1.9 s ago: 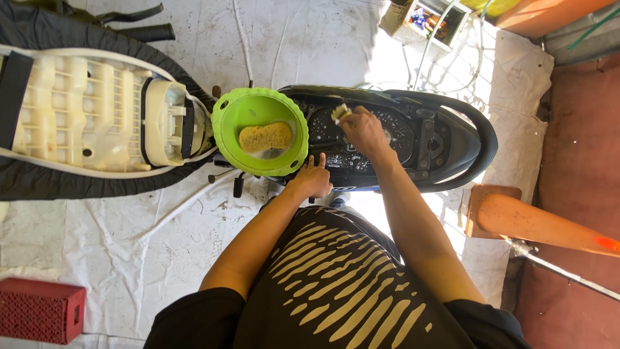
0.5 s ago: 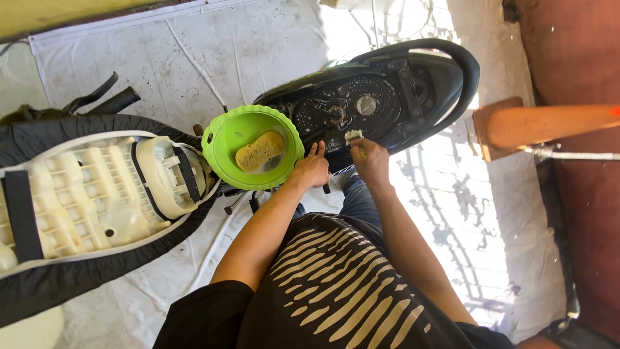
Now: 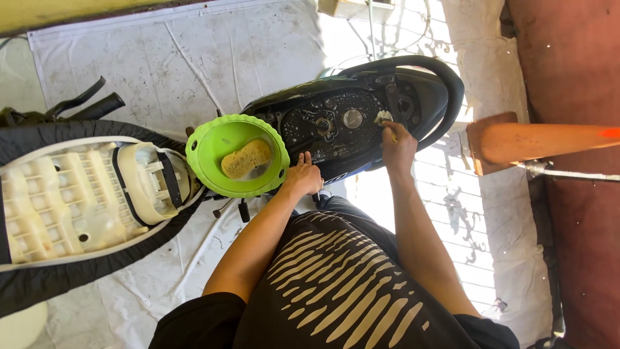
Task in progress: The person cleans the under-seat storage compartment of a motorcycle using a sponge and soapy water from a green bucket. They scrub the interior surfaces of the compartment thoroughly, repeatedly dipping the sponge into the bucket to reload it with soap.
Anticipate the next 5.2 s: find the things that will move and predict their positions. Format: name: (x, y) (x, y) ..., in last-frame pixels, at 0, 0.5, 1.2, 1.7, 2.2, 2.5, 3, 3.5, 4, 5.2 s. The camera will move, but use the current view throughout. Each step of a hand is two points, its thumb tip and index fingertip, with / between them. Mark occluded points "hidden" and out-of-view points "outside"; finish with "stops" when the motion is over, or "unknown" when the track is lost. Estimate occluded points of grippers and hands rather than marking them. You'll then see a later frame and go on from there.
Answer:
small yellow-handled paintbrush: (387, 123) (387, 138) (323, 148) (310, 147) (320, 172) (315, 171) (315, 168) (327, 164) (338, 147) (298, 121)
left hand: (319, 182)/(310, 175) (329, 177)/(313, 159) (325, 186)/(326, 172) (313, 182)/(302, 172) (305, 181)/(295, 172) (306, 182)/(299, 172) (311, 179)/(304, 169) (324, 170)/(315, 155) (333, 176)/(317, 157) (333, 183)/(320, 163)
right hand: (385, 132)/(381, 126) (389, 128)/(388, 138) (324, 142)/(321, 147) (312, 152)/(312, 150) (316, 175)/(319, 171) (316, 173)/(317, 172) (320, 167)/(320, 166) (333, 153)/(331, 155) (344, 141)/(345, 142) (294, 120)/(296, 118)

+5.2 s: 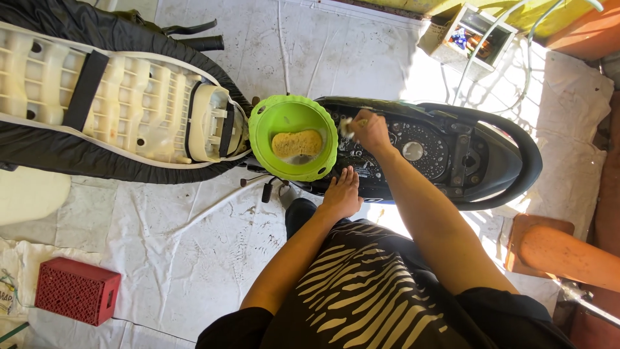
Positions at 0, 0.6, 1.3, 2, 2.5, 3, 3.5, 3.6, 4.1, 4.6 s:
small yellow-handled paintbrush: (353, 126) (345, 133) (355, 152) (408, 167) (397, 174) (402, 133) (384, 122) (389, 128) (366, 118) (400, 141)
left hand: (357, 197)/(353, 173) (356, 196)/(353, 172) (357, 196)/(354, 172) (366, 198)/(371, 171) (362, 187)/(363, 157) (359, 190)/(361, 159) (349, 192)/(355, 168) (347, 191)/(355, 168) (352, 188)/(356, 165) (364, 164)/(365, 140)
right hand: (350, 123)/(353, 122) (340, 136)/(342, 136) (358, 149)/(360, 148) (405, 167)/(406, 166) (396, 173)/(395, 173) (401, 133)/(402, 131) (384, 123)/(384, 122) (387, 127)/(387, 126) (362, 119)/(363, 117) (398, 137)/(398, 137)

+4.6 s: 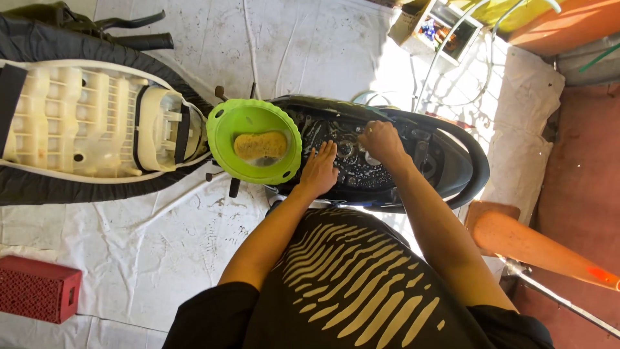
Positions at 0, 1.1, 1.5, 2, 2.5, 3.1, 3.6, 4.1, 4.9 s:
small yellow-handled paintbrush: (368, 147) (372, 125) (332, 120) (372, 139) (349, 178) (345, 172) (350, 171) (347, 173) (337, 171)
left hand: (333, 171)/(334, 146) (324, 181)/(330, 162) (319, 188)/(326, 165) (318, 191)/(321, 169) (320, 193)/(326, 169) (312, 194)/(319, 170) (307, 204)/(310, 178) (307, 198)/(312, 175) (312, 201)/(312, 170)
right hand: (366, 143)/(366, 143) (363, 124)/(358, 121) (332, 123)/(329, 119) (366, 153)/(367, 152) (349, 183)/(349, 189) (348, 173)/(342, 169) (347, 176)/(342, 169) (344, 175)/(339, 170) (334, 173)/(329, 171)

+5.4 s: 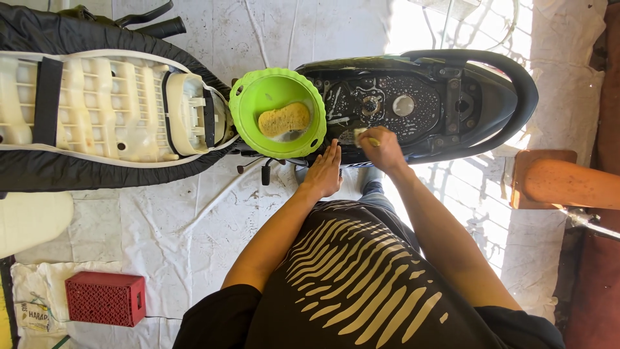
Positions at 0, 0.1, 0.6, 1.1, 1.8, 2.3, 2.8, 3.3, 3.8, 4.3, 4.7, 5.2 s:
small yellow-handled paintbrush: (365, 138) (370, 136) (359, 133) (346, 138) (406, 121) (374, 132) (356, 141) (317, 128) (298, 143) (301, 142) (301, 141) (391, 115)
right hand: (353, 142)/(350, 141) (355, 139)/(353, 138) (348, 137)/(347, 136) (345, 136)/(343, 136) (408, 120)/(404, 117) (373, 130)/(375, 127) (355, 140)/(355, 138) (316, 129)/(322, 122) (299, 148)/(301, 144) (308, 144)/(305, 139) (305, 143)/(301, 136) (386, 122)/(386, 118)

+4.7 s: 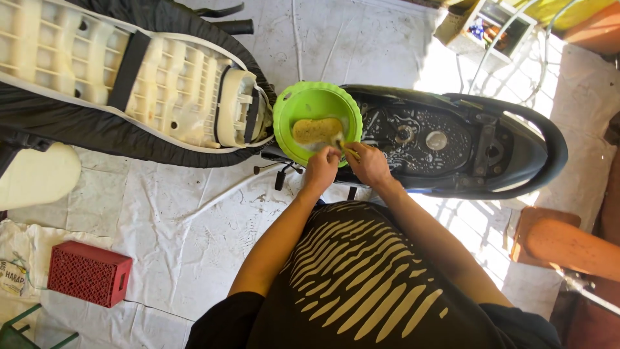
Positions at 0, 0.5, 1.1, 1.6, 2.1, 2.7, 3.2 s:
small yellow-handled paintbrush: (344, 147) (434, 139) (470, 133) (481, 136) (420, 140) (399, 152) (376, 136)
left hand: (334, 159)/(339, 158) (376, 164)/(383, 157) (418, 156)/(429, 137) (425, 164)/(438, 137) (386, 174)/(392, 146) (368, 181)/(372, 154) (365, 175)/(372, 164)
right hand: (347, 150)/(345, 142) (428, 144)/(428, 140) (477, 138)/(476, 134) (477, 139)/(475, 136) (421, 135)/(420, 135) (400, 155)/(396, 154) (375, 137)/(373, 135)

